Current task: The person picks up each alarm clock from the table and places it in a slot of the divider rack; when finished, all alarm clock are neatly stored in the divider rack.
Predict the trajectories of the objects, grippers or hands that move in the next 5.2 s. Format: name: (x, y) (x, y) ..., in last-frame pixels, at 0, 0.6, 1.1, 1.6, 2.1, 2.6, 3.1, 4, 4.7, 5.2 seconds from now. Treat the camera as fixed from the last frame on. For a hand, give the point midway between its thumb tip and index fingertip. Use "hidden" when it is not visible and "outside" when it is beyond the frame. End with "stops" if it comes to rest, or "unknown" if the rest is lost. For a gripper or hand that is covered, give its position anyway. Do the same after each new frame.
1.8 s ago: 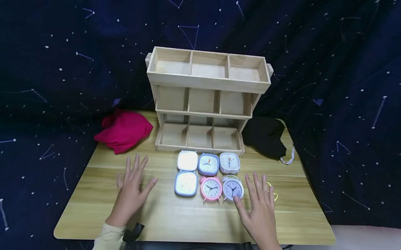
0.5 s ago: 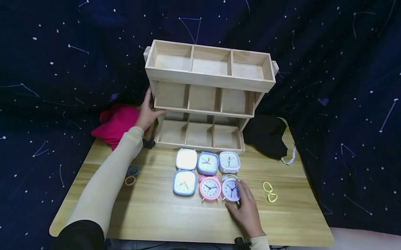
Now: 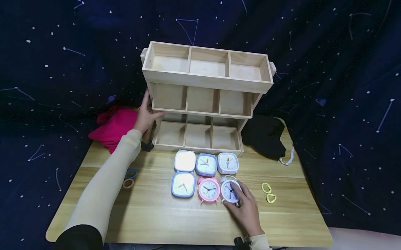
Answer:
lavender round twin-bell alarm clock: (231, 191) (244, 170) (233, 141) (226, 138) (224, 140) stops
right hand: (230, 194) (244, 175) (234, 146) (228, 141) (225, 143) (228, 145) (221, 175) (209, 194) stops

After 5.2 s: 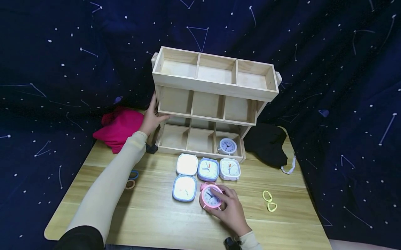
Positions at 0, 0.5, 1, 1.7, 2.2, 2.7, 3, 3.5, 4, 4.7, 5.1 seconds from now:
pink round twin-bell alarm clock: (212, 196) (216, 183) (212, 155) (203, 138) (199, 140) (199, 143) stops
right hand: (210, 201) (218, 187) (213, 161) (204, 142) (200, 145) (201, 148) (205, 148) (221, 157) (233, 170) (230, 171) (229, 170)

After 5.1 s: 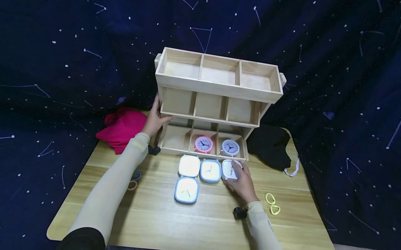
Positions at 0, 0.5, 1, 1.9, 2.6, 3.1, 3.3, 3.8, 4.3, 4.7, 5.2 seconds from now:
white square alarm clock: (231, 170) (233, 172) (236, 167) (184, 138) (175, 139) stops
right hand: (232, 172) (233, 174) (236, 170) (186, 143) (177, 143) (177, 144) (178, 145) (190, 143) (202, 160) (207, 171) (210, 174)

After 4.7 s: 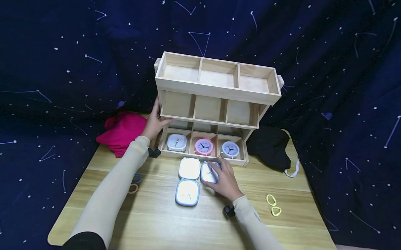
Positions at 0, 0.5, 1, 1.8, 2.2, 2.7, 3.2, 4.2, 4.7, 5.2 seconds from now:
blue square alarm clock: (211, 173) (210, 172) (214, 177) (237, 136) (245, 116) (242, 112) stops
right hand: (208, 173) (211, 175) (215, 179) (238, 143) (245, 121) (241, 115) (239, 117) (195, 178) (188, 193) (190, 194)

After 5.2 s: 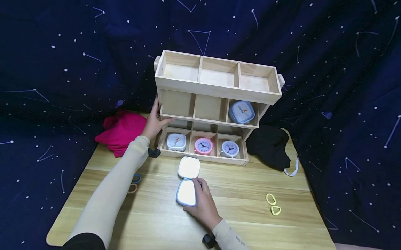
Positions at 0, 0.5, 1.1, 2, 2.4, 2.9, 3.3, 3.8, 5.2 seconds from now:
blue square alarm clock: (187, 192) (189, 199) (211, 133) (210, 106) stops
white square alarm clock: (189, 167) (189, 167) (189, 167) (189, 167) (189, 167) (189, 167) (189, 167) (187, 168) (179, 130)
right hand: (190, 193) (190, 200) (213, 142) (209, 113) (209, 116) (204, 130) (190, 159) (187, 168) (182, 137)

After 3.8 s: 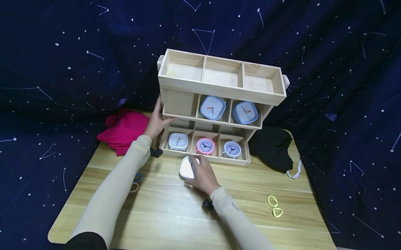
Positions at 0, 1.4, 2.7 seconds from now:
white square alarm clock: (189, 168) (182, 130) (181, 103)
right hand: (189, 169) (185, 137) (181, 108)

